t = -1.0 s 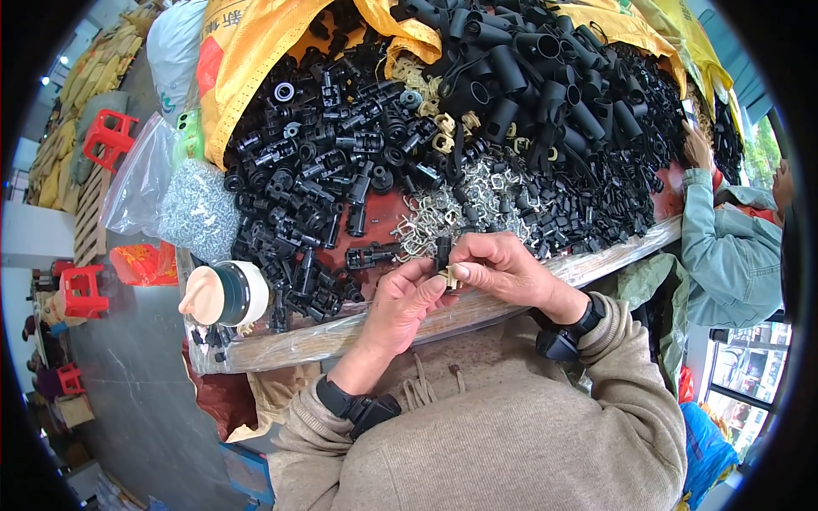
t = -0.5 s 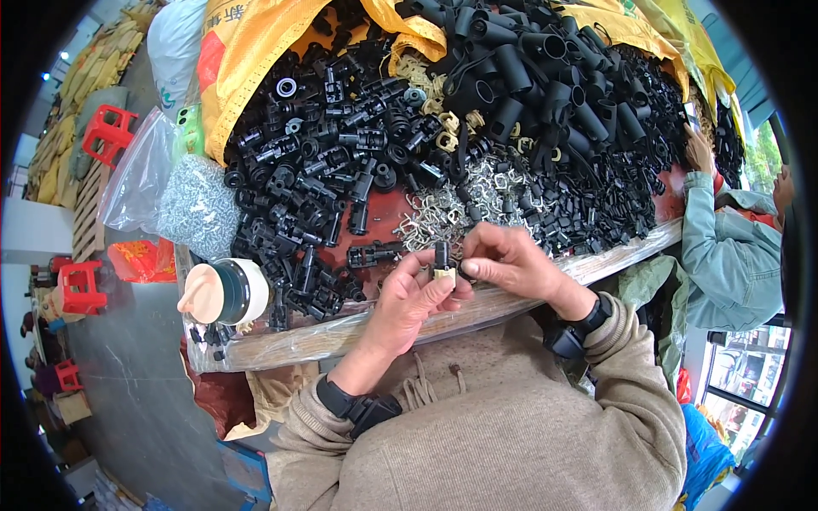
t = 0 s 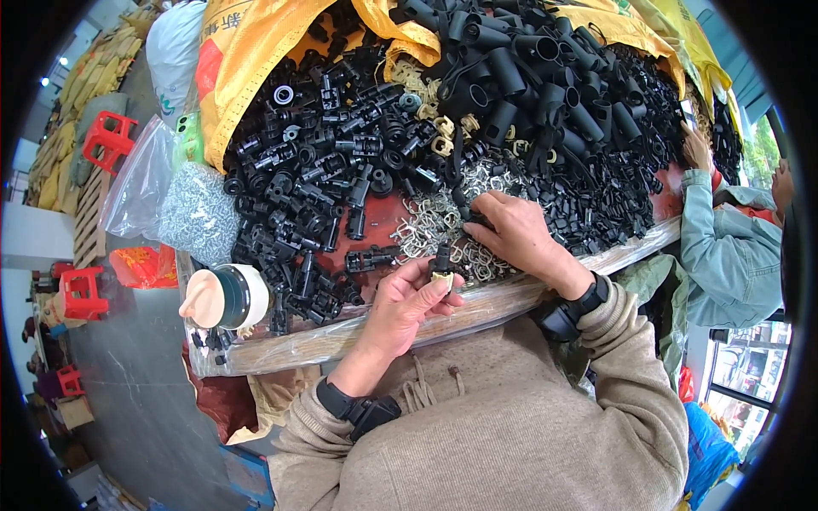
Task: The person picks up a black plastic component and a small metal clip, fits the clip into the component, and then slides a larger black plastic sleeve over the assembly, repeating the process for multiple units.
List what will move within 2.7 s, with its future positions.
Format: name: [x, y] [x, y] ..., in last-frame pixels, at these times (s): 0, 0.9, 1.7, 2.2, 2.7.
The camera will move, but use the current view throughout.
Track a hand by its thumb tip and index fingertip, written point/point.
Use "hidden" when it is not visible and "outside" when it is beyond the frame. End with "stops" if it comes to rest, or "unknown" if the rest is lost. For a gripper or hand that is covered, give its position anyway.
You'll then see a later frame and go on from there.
small black plastic cap: [477, 220] [466, 237] [451, 271] [448, 272] hidden
left hand: [441, 278]/[450, 264] [432, 269]/[440, 253] [432, 271]/[438, 251] unknown
right hand: [473, 226]/[482, 211] [473, 242]/[476, 239] [461, 274]/[462, 277] [458, 277]/[463, 282] unknown

